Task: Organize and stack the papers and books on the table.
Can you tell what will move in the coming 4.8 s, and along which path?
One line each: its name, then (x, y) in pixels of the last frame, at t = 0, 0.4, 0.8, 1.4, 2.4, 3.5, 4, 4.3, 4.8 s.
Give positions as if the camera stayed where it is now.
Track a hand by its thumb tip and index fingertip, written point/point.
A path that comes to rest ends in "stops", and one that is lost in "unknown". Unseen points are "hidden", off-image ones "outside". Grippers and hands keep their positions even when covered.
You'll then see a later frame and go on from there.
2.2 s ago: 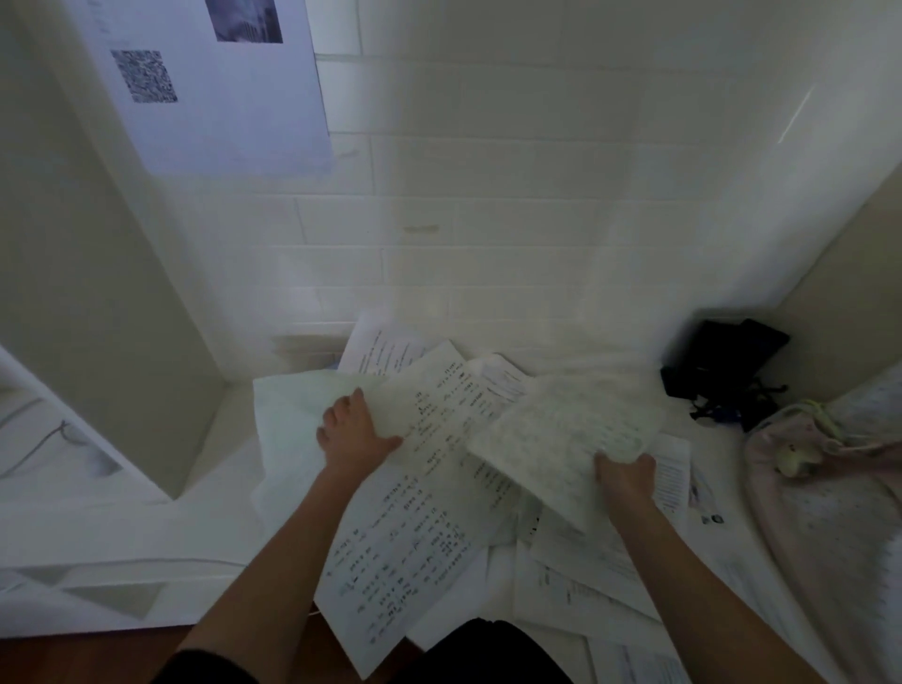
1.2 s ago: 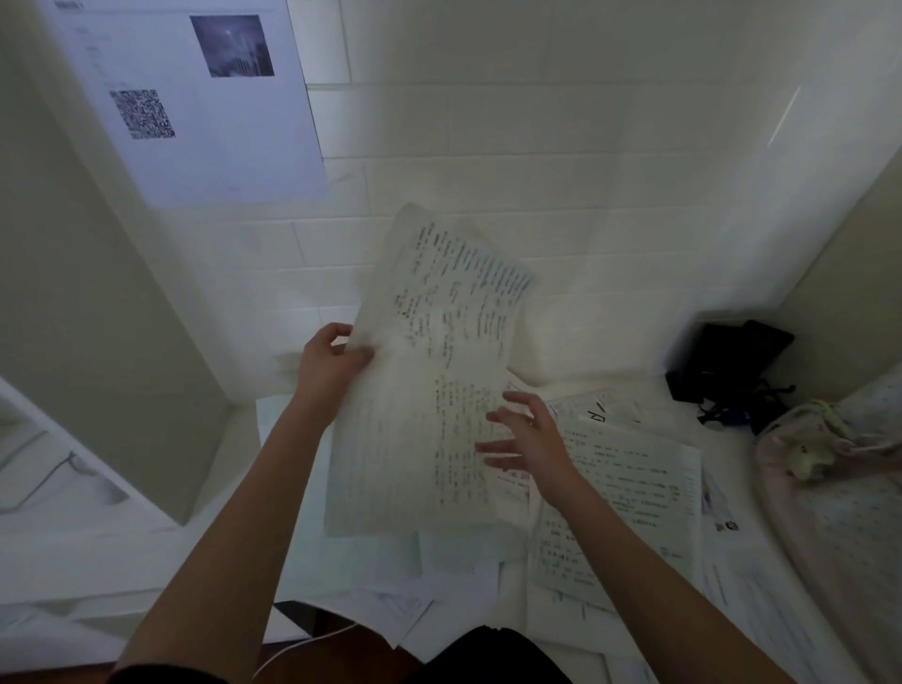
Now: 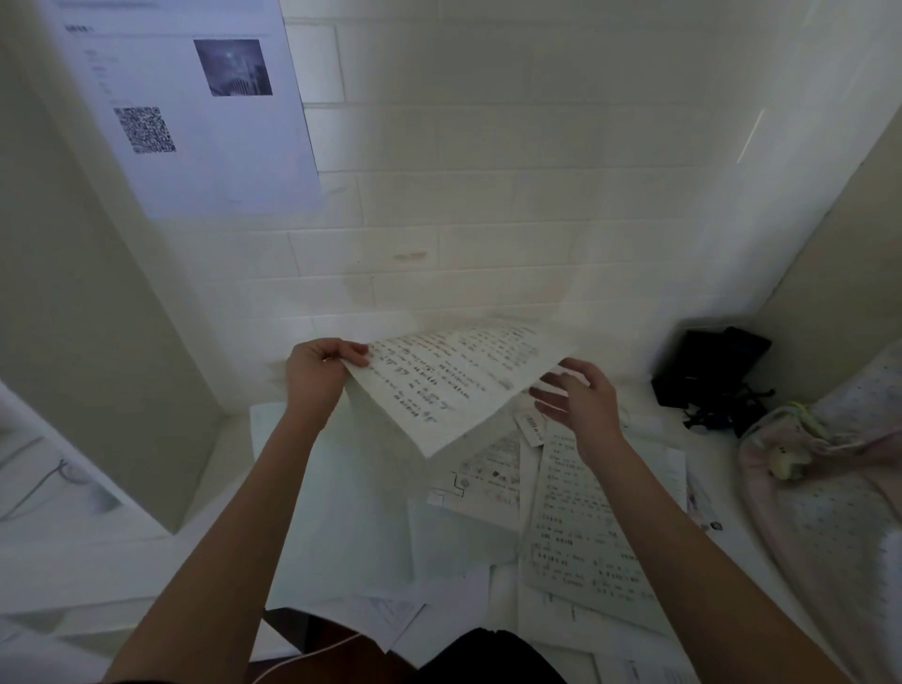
large green densely handwritten sheet: (451, 384) (453, 418) (560, 446) (615, 507) (621, 505) (621, 505) (621, 505) (621, 505) hidden
pale green sheet with blank back: (366, 515) (366, 515) (366, 515) (383, 489) (385, 479) (458, 444) (482, 392) (605, 501) (612, 503)
white worksheet with handwritten answers: (482, 479) (482, 479) (482, 479) (482, 479) (482, 479) hidden hidden (488, 436) (506, 424)
left hand: (342, 376)/(366, 365) (456, 369)/(472, 376) (462, 427)/(471, 435) (289, 461)/(253, 459) (375, 390)/(350, 396) (437, 467)/(432, 475) (461, 411)/(465, 423) (452, 455)/(431, 448) (471, 428)/(464, 443)
right hand: (561, 379)/(554, 365) (483, 327)/(459, 356) (622, 461)/(625, 451) (568, 488)/(569, 445) (391, 452)/(411, 462) (540, 448)/(547, 456) (541, 408)/(533, 405) (668, 501)/(679, 486) (563, 446)/(587, 431)

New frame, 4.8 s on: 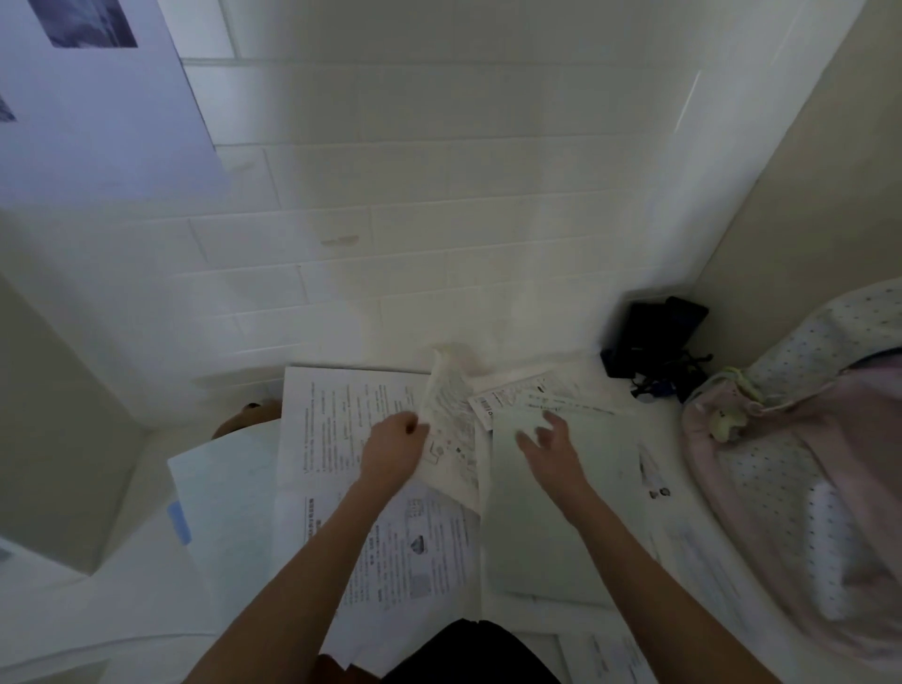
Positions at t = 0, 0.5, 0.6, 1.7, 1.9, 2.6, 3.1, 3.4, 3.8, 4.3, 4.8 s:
white worksheet with handwritten answers: (451, 430) (488, 411) (491, 381) (429, 395) (520, 355) (573, 527) (604, 517) (623, 517) (650, 492) (638, 417) (630, 451)
left hand: (422, 423)/(414, 441) (484, 397)/(485, 406) (486, 399)/(468, 382) (487, 428)/(508, 395) (499, 457)/(479, 401) (500, 522)/(489, 503) (549, 509)/(520, 494) (563, 501)/(532, 491) (583, 484)/(570, 472) (552, 434)/(537, 395) (442, 463)/(445, 452)
right hand: (517, 433)/(540, 414) (499, 386)/(484, 378) (507, 352)/(496, 346) (481, 357)/(468, 364) (549, 383)/(554, 369) (628, 511)/(627, 485) (625, 501)/(651, 495) (622, 504)/(620, 510) (648, 466)/(661, 460) (625, 425)/(630, 407) (653, 456)/(662, 453)

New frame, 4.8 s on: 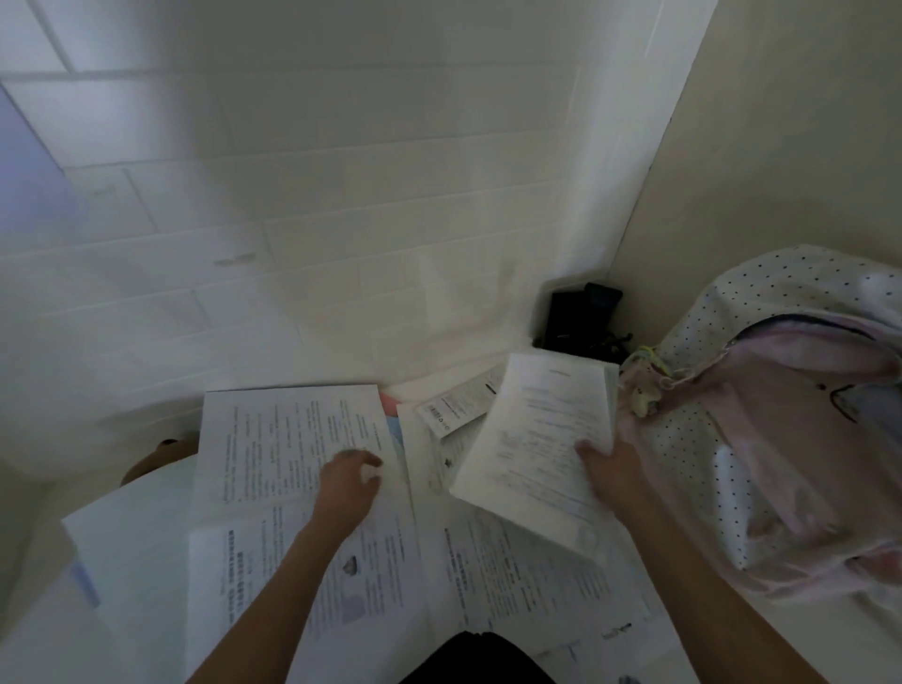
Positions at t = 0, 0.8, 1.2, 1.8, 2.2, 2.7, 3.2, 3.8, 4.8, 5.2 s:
white worksheet with handwritten answers: (543, 444) (514, 493) (514, 493) (514, 493) (514, 493) (514, 493) hidden hidden hidden hidden
white printed exam sheet: (303, 515) (313, 512) (298, 495) (321, 516) (322, 527) (492, 430) (535, 485) stops
pale green sheet with a few handwritten lines: (134, 557) (134, 557) (134, 557) (134, 557) (134, 557) (134, 557) (227, 539) (205, 548) (291, 463) (308, 466)
left hand: (376, 476)/(379, 463) (251, 525)/(245, 495) (215, 519)/(215, 484) (234, 449)/(247, 469) (268, 473)/(281, 469) (356, 497)/(350, 494) (259, 498)/(226, 484) (114, 627)/(69, 665) (258, 495)/(276, 494) (290, 478)/(250, 472)
right hand: (577, 440)/(587, 435) (375, 511)/(382, 465) (379, 475)/(374, 466) (427, 465)/(413, 461) (380, 480)/(386, 480) (553, 451)/(540, 438) (421, 509)/(412, 437) (320, 597)/(275, 535) (306, 531)/(290, 540) (334, 535)/(332, 551)

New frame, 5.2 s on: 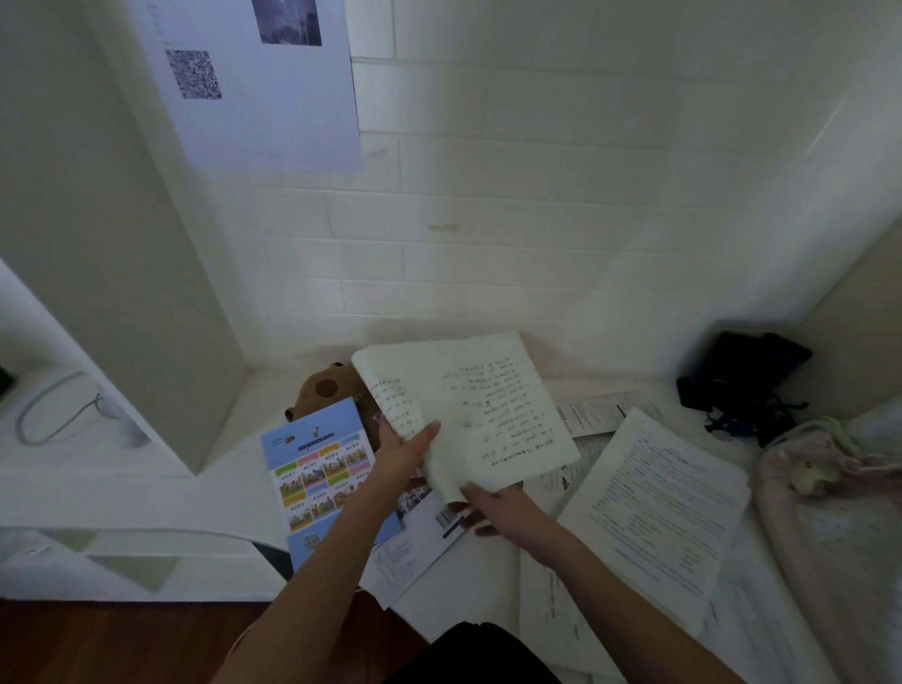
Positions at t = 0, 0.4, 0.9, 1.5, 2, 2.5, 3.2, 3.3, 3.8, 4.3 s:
pale green sheet with a few handwritten lines: (472, 409) (477, 375) (494, 401) (506, 424) (499, 447) (523, 435) (666, 496) (674, 497) (674, 497) (687, 488)
left hand: (439, 420)/(404, 406) (442, 396)/(381, 366) (455, 419)/(430, 389) (427, 417)/(436, 395) (424, 401)/(415, 412) (441, 380)/(425, 350) (397, 455)/(383, 425) (375, 459)/(355, 424) (438, 500)/(439, 493) (589, 484)/(581, 465)
right hand: (461, 482)/(454, 496) (469, 477)/(472, 455) (473, 489)/(481, 460) (562, 359)/(605, 324) (600, 357)/(609, 354) (581, 410)/(577, 414) (690, 527)/(727, 502) (631, 493)/(650, 458) (548, 526)/(553, 478) (703, 517)/(732, 506)

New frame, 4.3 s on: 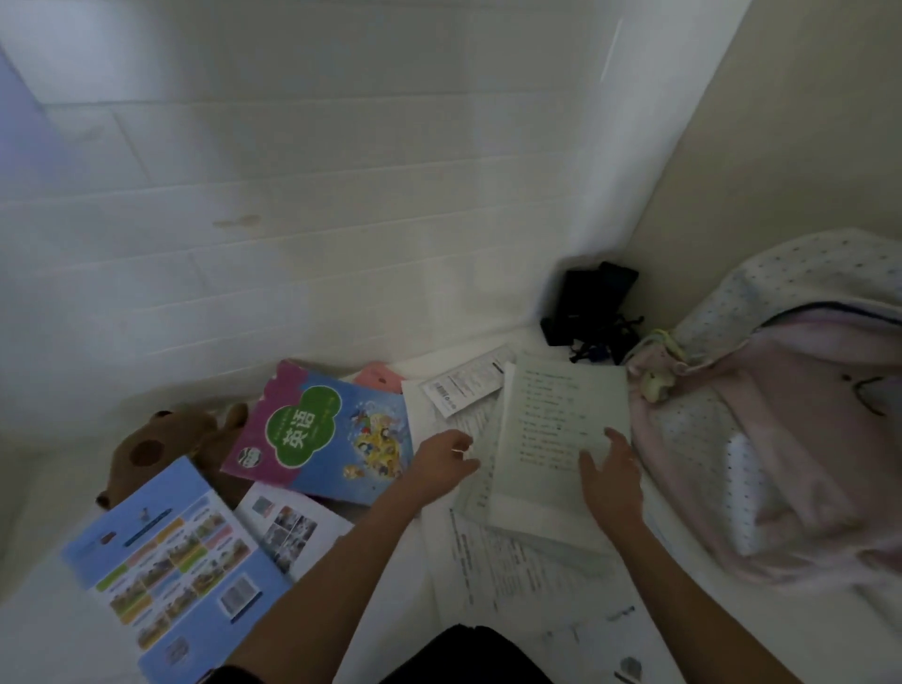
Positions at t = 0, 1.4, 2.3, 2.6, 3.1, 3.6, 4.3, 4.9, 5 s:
pale green sheet with a few handwritten lines: (561, 444) (527, 385) (332, 451) (347, 451) (382, 458) (399, 512) (421, 542) (414, 552) (411, 550)
white exam sheet with diagrams: (500, 557) (500, 557) (500, 557) (494, 490) (524, 413) (483, 333) (456, 436) (396, 446) (390, 448)
small pink spiral notebook: hidden hidden (535, 418) (535, 418) (492, 343) (480, 351) (468, 359) stops
small white printed label slip: (468, 381) (468, 381) (468, 381) (468, 381) (465, 378) (488, 363) (515, 347) stops
left hand: (479, 459)/(469, 440) (473, 416)/(472, 377) (296, 426)/(276, 416) (314, 428)/(294, 418) (356, 442)/(345, 420) (395, 372)/(417, 392) (376, 453)/(376, 437) (336, 399)/(378, 416) (370, 420)/(382, 433)
right hand: (583, 453)/(604, 433) (555, 413)/(564, 389) (553, 471)/(580, 465) (533, 461)/(546, 474) (524, 327)/(519, 332) (503, 324)/(508, 297) (505, 445)/(506, 436) (479, 504)/(450, 481) (473, 504)/(441, 495)

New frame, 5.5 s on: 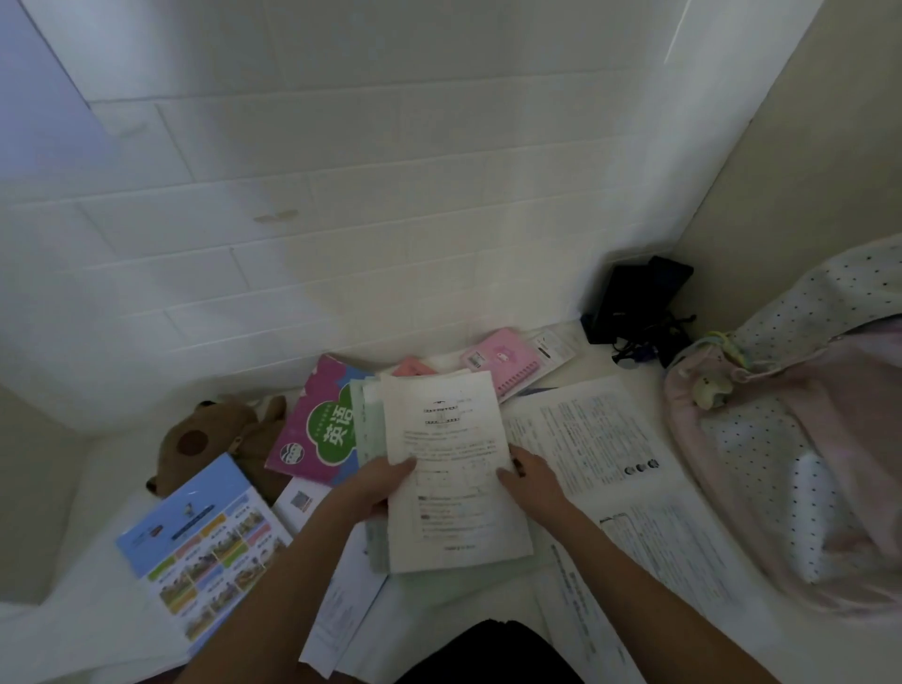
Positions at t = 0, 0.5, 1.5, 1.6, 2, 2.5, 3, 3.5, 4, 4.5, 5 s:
white exam sheet with diagrams: (454, 470) (446, 464) (417, 460) (417, 460) (417, 460) (417, 460) (417, 460) (417, 460) (417, 460) hidden hidden
white exam sheet with dense text: (620, 508) (620, 508) (620, 508) (620, 508) (632, 494) (703, 474) (702, 380) (539, 465) (468, 491) (435, 490) (438, 492)
left hand: (417, 462)/(417, 470) (399, 450)/(393, 457) (542, 539)/(569, 464) (539, 557)/(569, 469) (542, 561)/(572, 468) (571, 434)/(522, 428) (530, 403)/(540, 410) (452, 436)/(454, 414) (427, 432)/(454, 448) (363, 464)/(349, 453) (383, 451)/(373, 450)
right hand: (494, 470)/(499, 447) (522, 505)/(573, 459) (624, 487)/(680, 464) (626, 481)/(679, 462) (636, 447)/(650, 453) (692, 399)/(698, 395) (755, 382)/(761, 378) (564, 498)/(572, 467) (536, 554)/(505, 528) (505, 484)/(510, 452) (482, 473)/(492, 472)

